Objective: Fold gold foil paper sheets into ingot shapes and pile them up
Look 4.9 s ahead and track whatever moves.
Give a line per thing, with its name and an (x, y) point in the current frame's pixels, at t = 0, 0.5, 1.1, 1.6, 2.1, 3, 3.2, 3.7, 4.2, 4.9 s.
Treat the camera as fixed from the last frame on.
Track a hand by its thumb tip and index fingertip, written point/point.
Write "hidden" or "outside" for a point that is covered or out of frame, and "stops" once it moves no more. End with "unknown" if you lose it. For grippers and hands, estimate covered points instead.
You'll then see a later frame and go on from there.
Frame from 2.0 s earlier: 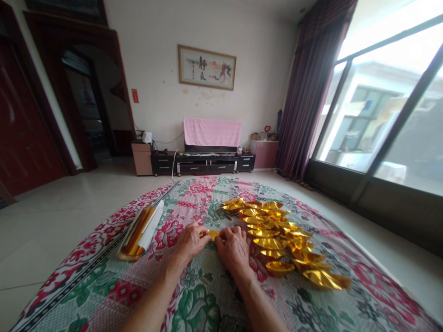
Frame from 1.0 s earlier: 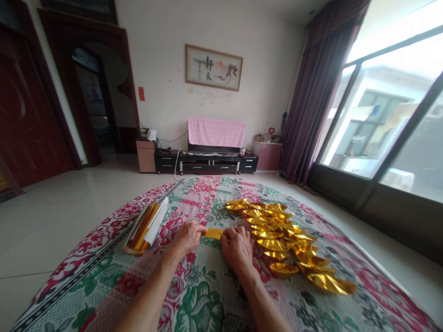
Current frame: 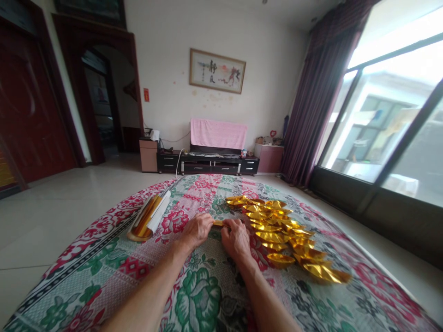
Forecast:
left hand: (213, 221)/(216, 226) (212, 218)/(216, 219) (212, 221)/(214, 218) (209, 223)/(215, 218) (210, 223)/(216, 220) (208, 221)/(216, 215) (208, 220)/(216, 213) (210, 218)/(215, 213) (208, 218)/(214, 210) (208, 223)/(216, 213)
right hand: (228, 228)/(224, 224) (231, 222)/(225, 220) (232, 218)/(229, 217) (230, 219)/(226, 218) (228, 225)/(221, 219) (229, 218)/(224, 215) stops

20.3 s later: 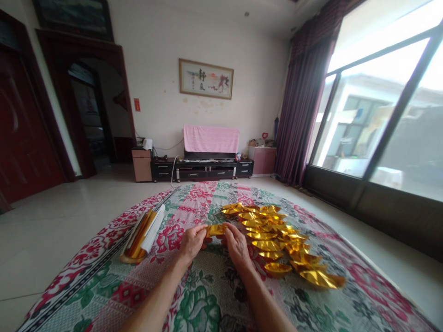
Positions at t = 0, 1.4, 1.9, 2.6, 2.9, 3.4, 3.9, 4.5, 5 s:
gold foil paper ingot: (216, 231) (216, 227) (215, 227) (217, 224) (224, 222) (231, 219) stops
left hand: (206, 230)/(209, 225) (204, 232)/(206, 221) (204, 230)/(207, 223) (203, 231)/(208, 228) (209, 226)/(216, 225) (217, 221)/(223, 221) (219, 219)/(225, 219) (219, 219)/(226, 211) (201, 227)/(206, 224)
right hand: (227, 228)/(222, 225) (230, 225)/(225, 224) (230, 225)/(226, 223) (235, 227)/(231, 223) (236, 228)/(232, 222) (237, 228)/(231, 226) (237, 228)/(230, 226) (236, 228)/(230, 226) (223, 235)/(216, 233)

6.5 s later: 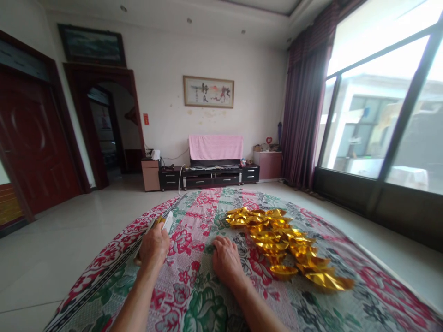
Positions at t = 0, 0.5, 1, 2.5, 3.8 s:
gold foil sheet with white backing: (160, 224) (163, 223) (165, 223) (208, 240) (209, 241)
left hand: (163, 228)/(163, 224) (160, 232)/(164, 227) (162, 234)/(165, 227) (197, 238)/(204, 235) (194, 245)/(202, 234)
right hand: (218, 251)/(212, 247) (217, 251)/(212, 248) (218, 251)/(212, 248) (220, 252)/(213, 250) (227, 239)/(218, 241)

